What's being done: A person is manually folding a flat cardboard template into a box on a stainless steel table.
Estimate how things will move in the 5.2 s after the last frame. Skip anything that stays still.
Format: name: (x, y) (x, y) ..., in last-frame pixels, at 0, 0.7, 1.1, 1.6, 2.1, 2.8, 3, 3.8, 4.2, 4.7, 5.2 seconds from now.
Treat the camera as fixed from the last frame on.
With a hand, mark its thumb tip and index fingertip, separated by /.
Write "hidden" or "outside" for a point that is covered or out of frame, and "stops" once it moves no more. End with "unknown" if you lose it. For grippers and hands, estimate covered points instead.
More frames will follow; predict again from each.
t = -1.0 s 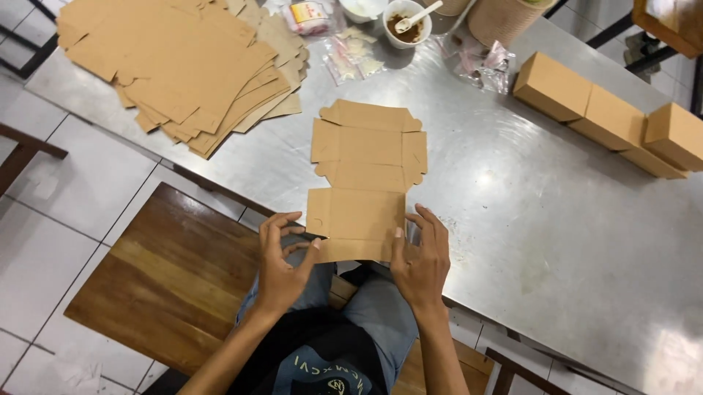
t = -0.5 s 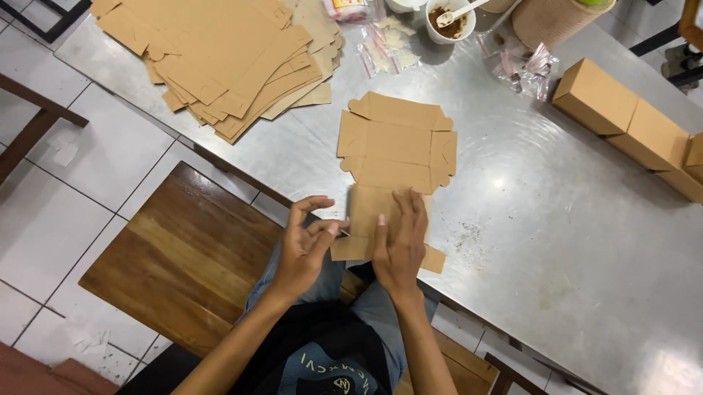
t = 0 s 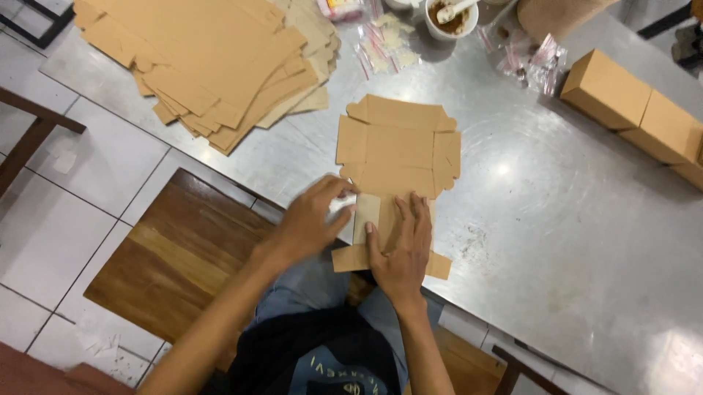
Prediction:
left hand: (351, 212)/(358, 192) (352, 221)/(363, 177) (349, 239)/(369, 172) (350, 213)/(364, 165) (350, 194)/(362, 164) (351, 222)/(368, 162) (350, 231)/(372, 164) (351, 220)/(371, 167) (352, 199)/(366, 165) (350, 199)/(365, 168) (350, 205)/(364, 169)

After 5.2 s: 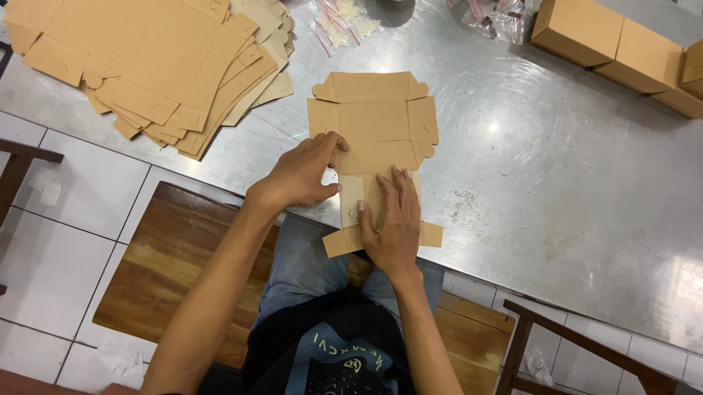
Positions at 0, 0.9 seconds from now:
left hand: (333, 190)/(341, 151) (338, 203)/(345, 158)

